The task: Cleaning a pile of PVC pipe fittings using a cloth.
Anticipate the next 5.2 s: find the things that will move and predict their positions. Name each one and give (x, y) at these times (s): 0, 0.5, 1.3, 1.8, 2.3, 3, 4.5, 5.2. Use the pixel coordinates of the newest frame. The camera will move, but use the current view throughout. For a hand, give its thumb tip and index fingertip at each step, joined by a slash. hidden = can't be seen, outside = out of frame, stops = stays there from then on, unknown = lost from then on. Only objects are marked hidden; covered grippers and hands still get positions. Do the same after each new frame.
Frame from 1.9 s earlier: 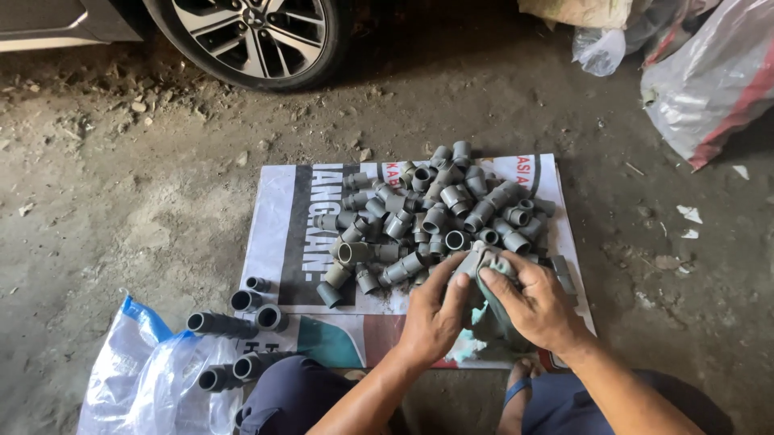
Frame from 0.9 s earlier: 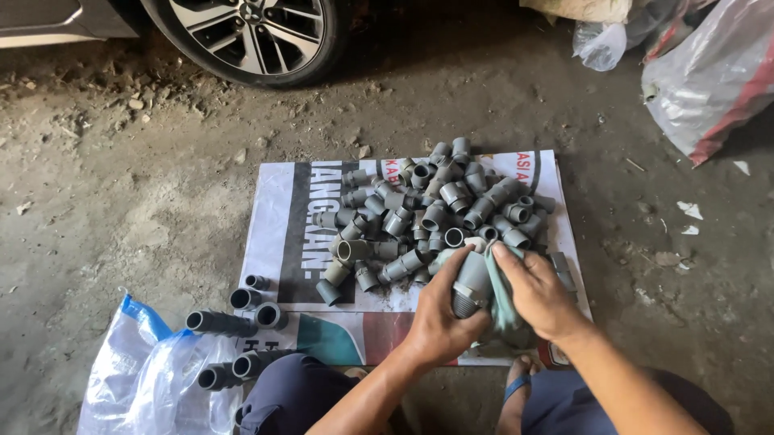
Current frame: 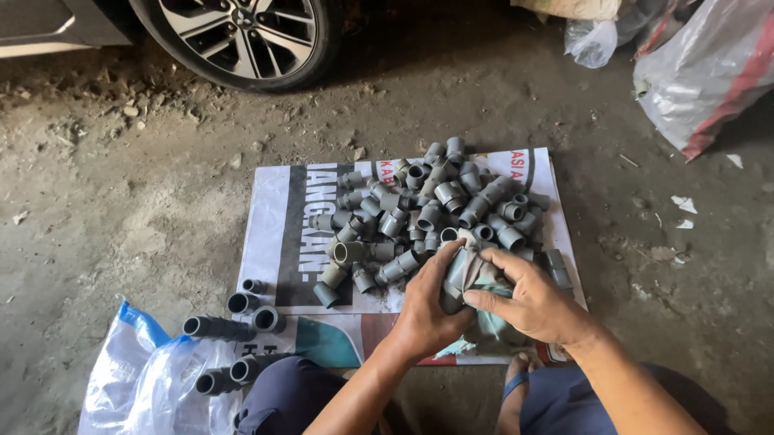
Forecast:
large gray threaded PVC fitting: (460, 282) (461, 276) (422, 254) (446, 301) (451, 311) (454, 309) (451, 302) (441, 286)
green and gray cloth rag: (490, 308) (498, 312) (484, 295) (473, 303) (473, 307) (466, 312) (475, 307) (463, 307)
left hand: (468, 305)/(461, 240) (463, 309)/(459, 245) (420, 266)/(425, 231) (424, 253)/(453, 272) (437, 262)/(456, 283) (437, 266)/(447, 285) (437, 262)/(447, 267) (418, 252)/(431, 258)
right hand: (467, 293)/(462, 257) (496, 280)/(470, 269) (511, 267)/(505, 282) (454, 285)/(450, 271) (446, 300)/(459, 286) (436, 321)/(450, 288) (461, 290)/(457, 276) (464, 290)/(453, 271)

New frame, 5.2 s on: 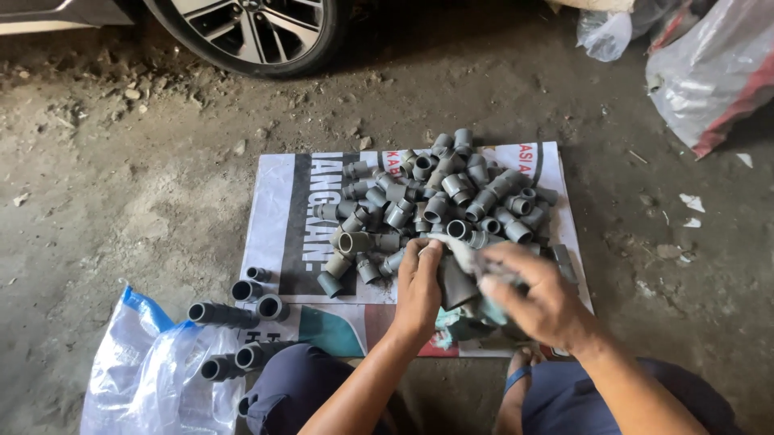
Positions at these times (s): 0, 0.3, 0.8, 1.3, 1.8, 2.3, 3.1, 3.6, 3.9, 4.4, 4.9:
large gray threaded PVC fitting: (455, 280) (437, 291) (442, 295) (447, 274) (455, 279) (469, 288) (461, 287) (442, 281) (467, 290) (435, 280) (437, 281)
green and gray cloth rag: (479, 302) (454, 301) (457, 292) (502, 289) (492, 305) (470, 324) (471, 332) (455, 299) (479, 342) (446, 300) (456, 313)
left hand: (433, 245)/(445, 252) (418, 255)/(436, 267) (443, 276)/(438, 266) (423, 236)/(438, 247) (432, 233)/(460, 247) (464, 253)/(446, 268) (458, 263)/(445, 277) (430, 254)/(428, 273) (465, 269)/(460, 271) (419, 248)/(421, 268) (425, 252)/(430, 265)
right hand: (480, 285)/(469, 266) (469, 291)/(449, 279) (463, 297)/(449, 287) (528, 223)/(509, 234) (487, 287)/(479, 275) (463, 321)/(463, 267) (463, 305)/(462, 269) (464, 300)/(449, 258) (463, 319)/(467, 287) (455, 288)/(441, 263) (459, 292)/(444, 277)

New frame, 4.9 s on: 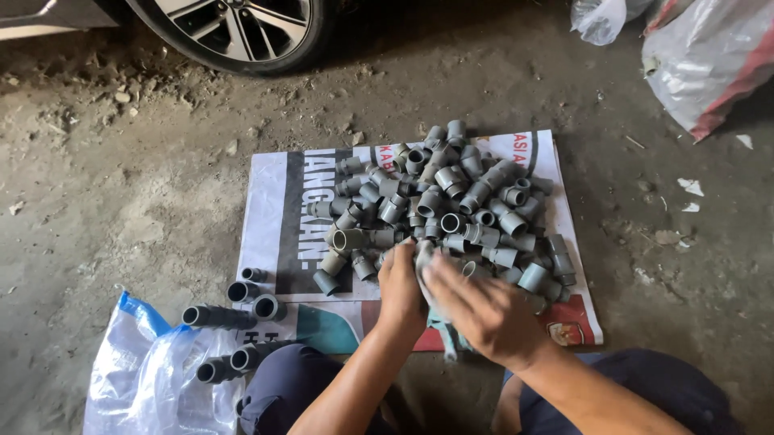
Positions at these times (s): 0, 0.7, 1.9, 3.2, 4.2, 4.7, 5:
large gray threaded PVC fitting: (423, 275) (423, 252) (456, 258) (464, 267) (461, 259) (456, 253) (444, 269)
green and gray cloth rag: (440, 308) (484, 276) (505, 284) (505, 295) (489, 299) (502, 279) (485, 305)
left hand: (410, 247)/(416, 260) (392, 228)/(405, 239) (471, 276)/(459, 228) (485, 288)/(468, 235) (485, 287)/(459, 235) (469, 271)/(443, 228) (435, 253)/(445, 235)
right hand: (443, 287)/(427, 273) (529, 220)/(504, 222) (513, 230)/(499, 242) (495, 278)/(505, 285) (469, 243)/(484, 274) (532, 216)/(502, 236) (488, 258)/(485, 258)

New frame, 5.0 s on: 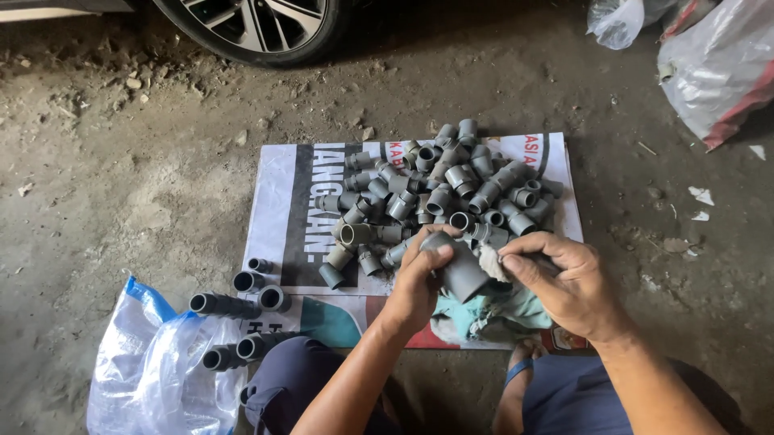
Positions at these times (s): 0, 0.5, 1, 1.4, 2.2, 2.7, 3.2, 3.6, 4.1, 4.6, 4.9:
large gray threaded PVC fitting: (456, 266) (455, 290) (451, 290) (460, 291) (448, 296) (456, 306) (459, 306) (449, 296) (454, 291) (454, 287) (449, 280)
green and gray cloth rag: (498, 302) (483, 302) (477, 298) (465, 297) (497, 305) (484, 305) (489, 301) (478, 298) (488, 299) (483, 297) (467, 306)
left hand: (448, 249)/(458, 232) (436, 236)/(456, 230) (440, 242)/(461, 247) (448, 242)/(460, 244) (451, 251)/(478, 253) (449, 257)/(471, 257) (451, 256)/(476, 258) (440, 245)/(463, 255) (428, 241)/(455, 244) (427, 242)/(445, 241) (424, 241)/(438, 239)
right hand: (503, 256)/(500, 256) (463, 276)/(457, 259) (468, 282)/(461, 276) (463, 283)/(454, 279) (472, 284)/(451, 288) (460, 296)/(453, 285) (457, 285)/(455, 279) (469, 295)/(453, 282) (469, 288)/(464, 280) (466, 287)/(463, 276) (458, 300)/(453, 287)

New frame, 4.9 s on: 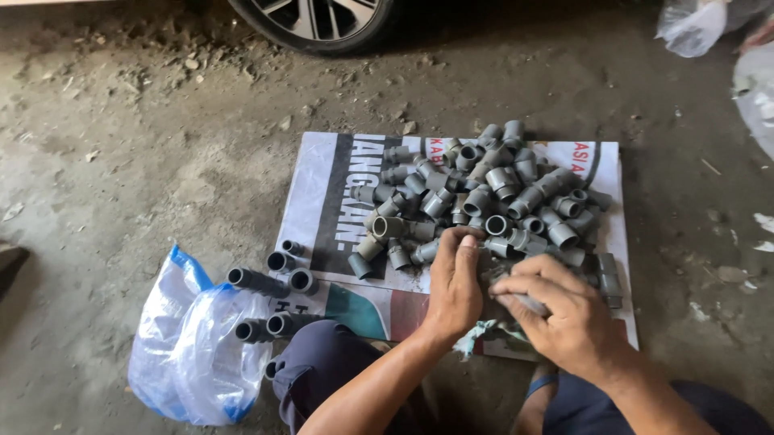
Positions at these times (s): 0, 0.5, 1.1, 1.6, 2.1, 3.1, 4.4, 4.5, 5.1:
large gray threaded PVC fitting: (490, 284) (485, 279) (512, 253) (529, 262) (508, 248) (513, 261) (463, 229) (462, 230) (468, 237)
green and gray cloth rag: (508, 312) (491, 322) (516, 311) (540, 317) (526, 311) (592, 272) (525, 288) (513, 287) (504, 296)
left hand: (468, 241)/(481, 241) (462, 233)/(472, 240) (469, 238)/(482, 224) (531, 287)/(513, 237) (513, 270)/(492, 229) (523, 291)/(506, 239) (461, 213)/(478, 220) (472, 219)/(476, 218) (491, 228)/(474, 230)
right hand: (499, 305)/(495, 291) (494, 323)/(486, 315) (513, 278)/(532, 279) (539, 267)/(562, 297) (531, 288)/(534, 261) (633, 261)/(609, 230) (539, 257)/(530, 233) (527, 262)/(535, 239) (519, 243)/(521, 247)

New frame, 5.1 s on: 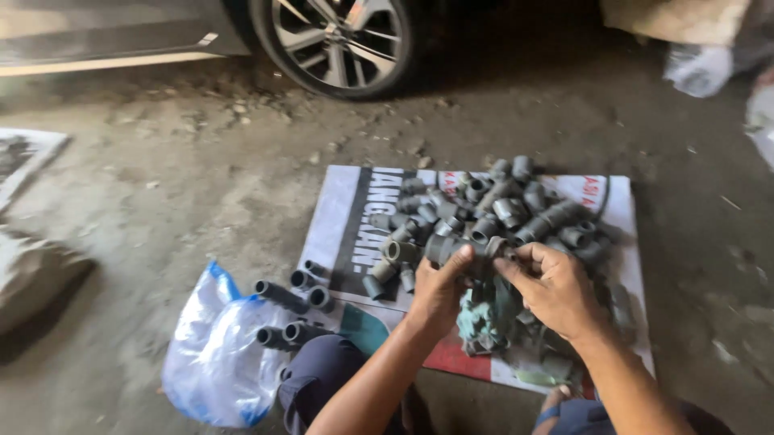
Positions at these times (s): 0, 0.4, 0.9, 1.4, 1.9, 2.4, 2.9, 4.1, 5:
large gray threaded PVC fitting: (457, 255) (438, 240) (441, 254) (469, 249) (509, 245) (498, 265) (483, 250) (493, 263) (494, 271)
green and gray cloth rag: (487, 308) (476, 312) (507, 282) (504, 325) (537, 312) (486, 327) (476, 305) (519, 292) (521, 296)
left hand: (476, 247)/(464, 250) (445, 223)/(437, 221) (430, 237)/(444, 232) (469, 234)/(470, 235) (514, 228)/(500, 235) (488, 238)/(487, 263) (468, 223)/(476, 240) (503, 242)/(497, 255) (503, 252)/(492, 258)
right hand: (500, 261)/(504, 265) (481, 270)/(481, 259) (531, 247)/(531, 240) (467, 289)/(468, 277) (503, 276)/(504, 262) (478, 292)/(487, 281) (488, 264)/(505, 270) (511, 255)/(525, 250) (526, 272)/(530, 251)

